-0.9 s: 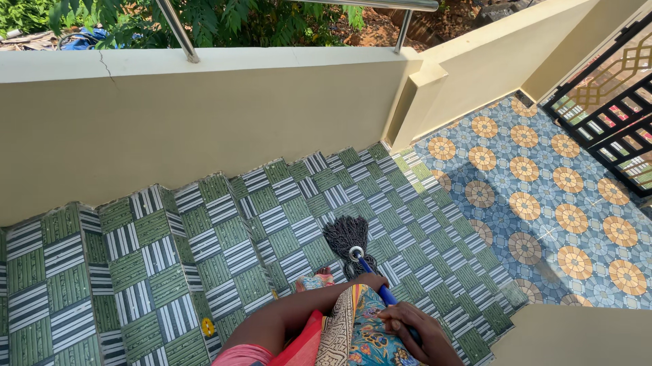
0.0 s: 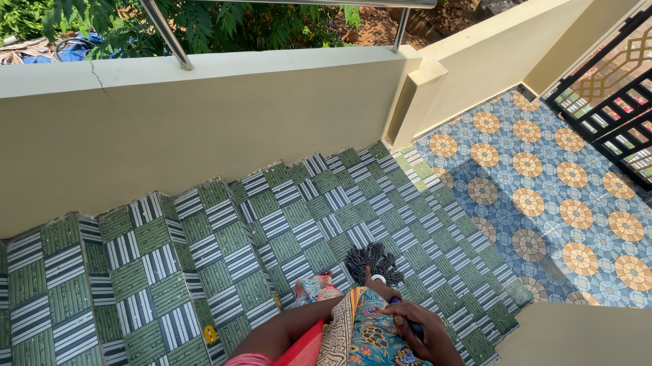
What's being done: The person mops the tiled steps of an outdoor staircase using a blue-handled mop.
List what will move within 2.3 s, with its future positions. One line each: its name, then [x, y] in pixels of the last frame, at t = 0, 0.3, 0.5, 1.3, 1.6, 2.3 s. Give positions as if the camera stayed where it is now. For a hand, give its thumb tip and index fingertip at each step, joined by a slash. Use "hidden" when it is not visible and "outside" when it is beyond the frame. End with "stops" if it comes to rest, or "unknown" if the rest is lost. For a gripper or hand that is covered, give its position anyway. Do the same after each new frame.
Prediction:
blue-handled string mop: [378, 280] [374, 278] [371, 277] [343, 236] [338, 230] [337, 229]
left hand: [394, 310]/[397, 302] [393, 310]/[395, 302] [390, 310]/[393, 302] [362, 279]/[366, 263] [361, 271]/[362, 256] [361, 272]/[362, 256]
right hand: [396, 318]/[387, 309] [391, 319]/[383, 312] [390, 322]/[381, 316] [366, 309]/[357, 309] stops

